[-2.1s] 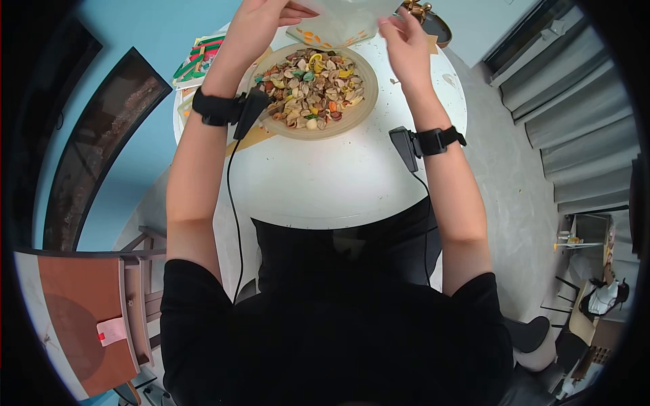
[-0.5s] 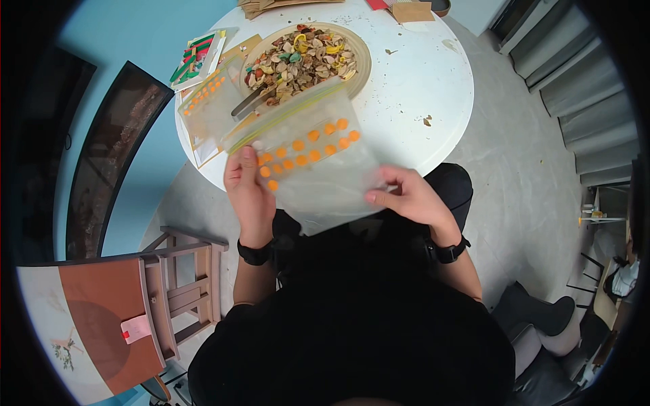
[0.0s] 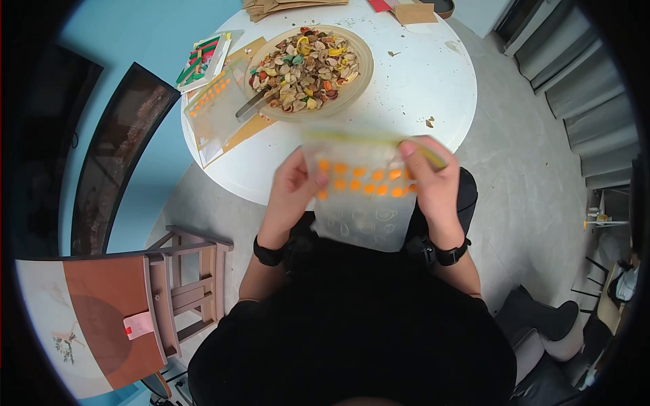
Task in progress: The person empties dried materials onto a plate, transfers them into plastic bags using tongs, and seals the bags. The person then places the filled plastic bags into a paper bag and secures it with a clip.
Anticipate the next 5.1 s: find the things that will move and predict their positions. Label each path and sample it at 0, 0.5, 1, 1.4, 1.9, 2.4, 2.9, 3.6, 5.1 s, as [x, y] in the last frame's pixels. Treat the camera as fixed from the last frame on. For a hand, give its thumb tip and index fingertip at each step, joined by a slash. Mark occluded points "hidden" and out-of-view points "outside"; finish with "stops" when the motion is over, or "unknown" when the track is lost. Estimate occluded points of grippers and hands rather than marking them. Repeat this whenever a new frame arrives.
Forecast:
clear zip bag with orange dots: [366, 191] [403, 158] [392, 175] [351, 155] [319, 200] [292, 220] [209, 206] [212, 120] [212, 121]
metal tongs: [254, 104] [254, 104] [254, 104] [254, 104] [254, 104] [254, 104] [254, 104] [254, 104] [262, 69]
left hand: [326, 168]/[332, 162] [329, 200]/[329, 214] [330, 182]/[343, 175] [305, 154]/[326, 152] [265, 202]/[278, 177] [232, 239]/[243, 205] [164, 240]/[165, 216] [215, 136]/[198, 119] [248, 214]/[249, 206]
right hand: [402, 149]/[395, 149] [467, 126]/[454, 122] [452, 136]/[439, 131] [401, 193]/[395, 196] [379, 237]/[383, 240] [364, 257]/[358, 255] [319, 259]/[323, 263] [361, 221]/[357, 220] [245, 85]/[264, 74]

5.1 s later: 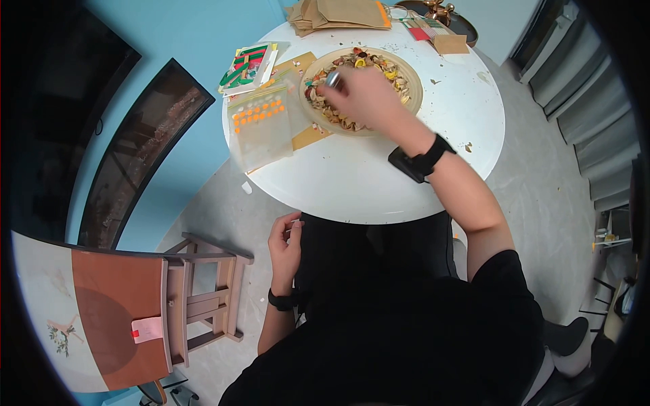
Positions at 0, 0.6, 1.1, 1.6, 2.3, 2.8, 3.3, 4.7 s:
clear zip bag with orange dots: [261, 128] [261, 128] [261, 128] [261, 128] [261, 128] [261, 128] [261, 128] [270, 112]
metal tongs: [333, 80] [399, 57] [410, 62] [419, 62] [381, 82] [403, 62] [408, 58] [410, 41]
left hand: [297, 223]/[298, 215] [304, 217]/[306, 217] [305, 207]/[304, 217] [309, 200]/[300, 217] [308, 200]/[299, 218] [308, 200]/[299, 217] [308, 200]/[297, 217] [275, 148]/[269, 149]
right hand: [323, 92]/[338, 85] [412, 42]/[410, 56] [436, 50]/[428, 64] [427, 52]/[419, 64] [395, 75]/[393, 86] [429, 52]/[420, 64] [435, 58]/[423, 64] [433, 67]/[412, 56]

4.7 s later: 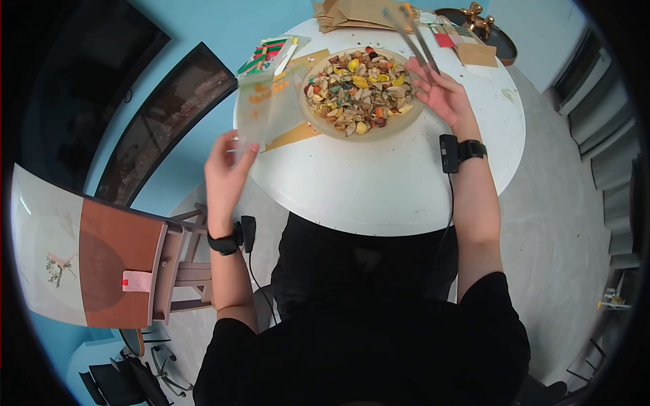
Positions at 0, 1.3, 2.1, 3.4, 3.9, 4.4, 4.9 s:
clear zip bag with orange dots: [258, 107] [349, 141] [331, 141] [216, 243] [193, 222] [219, 203] [215, 207]
metal tongs: [416, 43] [361, 103] [333, 131] [447, 239] [527, 268] [553, 296] [546, 281]
left hand: [248, 142]/[245, 141] [358, 164]/[349, 141] [344, 155]/[344, 153] [176, 262]/[177, 241] [158, 243]/[159, 223] [185, 223]/[187, 198] [181, 221]/[183, 197]
right hand: [436, 72]/[416, 60] [363, 147]/[366, 145] [350, 163]/[352, 158] [465, 261]/[433, 252] [529, 285]/[504, 271] [563, 310]/[540, 283] [558, 292]/[525, 280]

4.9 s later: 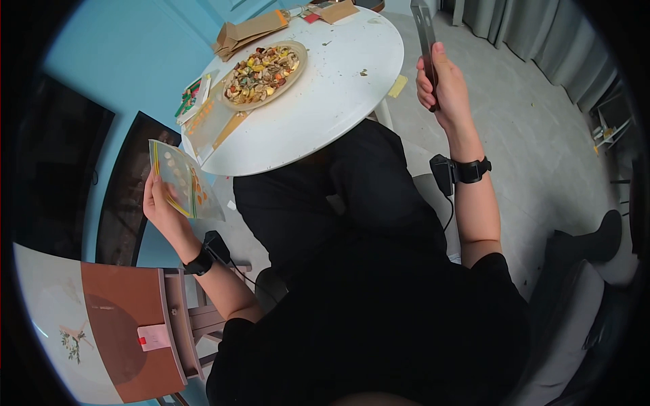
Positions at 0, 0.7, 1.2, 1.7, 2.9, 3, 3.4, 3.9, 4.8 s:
clear zip bag with orange dots: [184, 183] [159, 123] [215, 93] [228, 88] [225, 89] [218, 92] [219, 99] [229, 93] [227, 90]
metal tongs: [426, 49] [283, 25] [294, 43] [290, 56] [275, 44] [285, 44] [291, 52] [277, 48] [291, 54]
left hand: [156, 175]/[156, 162] [142, 122]/[141, 117] [201, 84]/[200, 87] [215, 81]/[216, 80] [209, 83]/[211, 81] [202, 88]/[203, 85] [201, 95]/[202, 94] [217, 86]/[219, 84] [214, 86]/[217, 82]
right hand: [440, 43]/[418, 66] [286, 22]/[295, 35] [292, 44]/[310, 44] [290, 57]/[301, 52] [276, 46]/[289, 42] [285, 45]/[300, 42] [289, 54]/[302, 50] [280, 50]/[288, 47] [290, 56]/[303, 50]

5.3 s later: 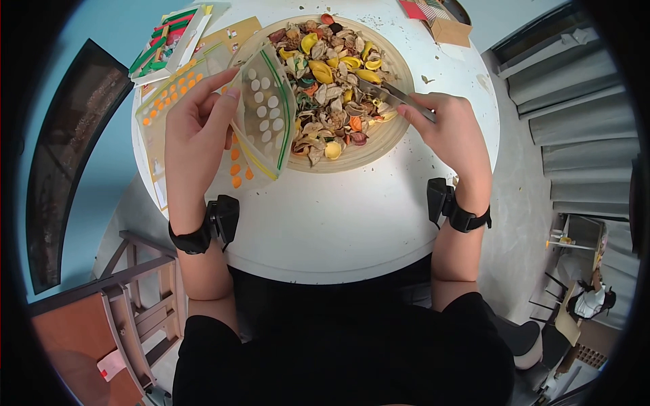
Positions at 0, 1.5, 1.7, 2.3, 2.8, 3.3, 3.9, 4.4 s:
clear zip bag with orange dots: [259, 117] [239, 104] [240, 103] [264, 116] [250, 105] [251, 105] [254, 110] [254, 110]
metal tongs: [394, 97] [351, 131] [344, 121] [330, 98] [354, 95] [370, 101] [382, 80] [381, 73]
left hand: [233, 90]/[236, 75] [200, 81]/[207, 65] [199, 80]/[206, 64] [231, 89]/[238, 69] [191, 85]/[206, 62] [198, 82]/[212, 63] [210, 85]/[223, 68] [207, 84]/[220, 66]
right hand: [402, 108]/[413, 100] [372, 150]/[367, 119] [374, 138]/[372, 116] [353, 125]/[356, 92] [372, 126]/[376, 91] [382, 118]/[394, 98] [398, 104]/[405, 87] [389, 93]/[402, 82]

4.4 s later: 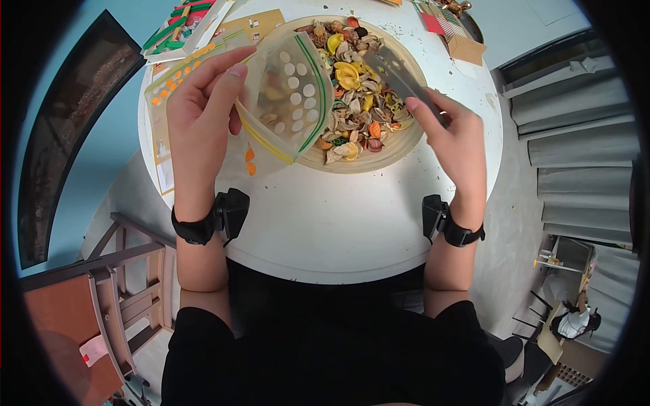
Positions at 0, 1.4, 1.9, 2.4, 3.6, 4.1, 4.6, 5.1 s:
metal tongs: [404, 83] [428, 80] [413, 98] [417, 93] [408, 100] [409, 88] [419, 79] [394, 97]
right hand: [410, 104]/[422, 94] [433, 95]/[440, 99] [416, 112]/[428, 108] [427, 109]/[430, 104] [416, 113]/[422, 112] [423, 106]/[422, 100] [426, 99]/[428, 93] [400, 109]/[408, 108]

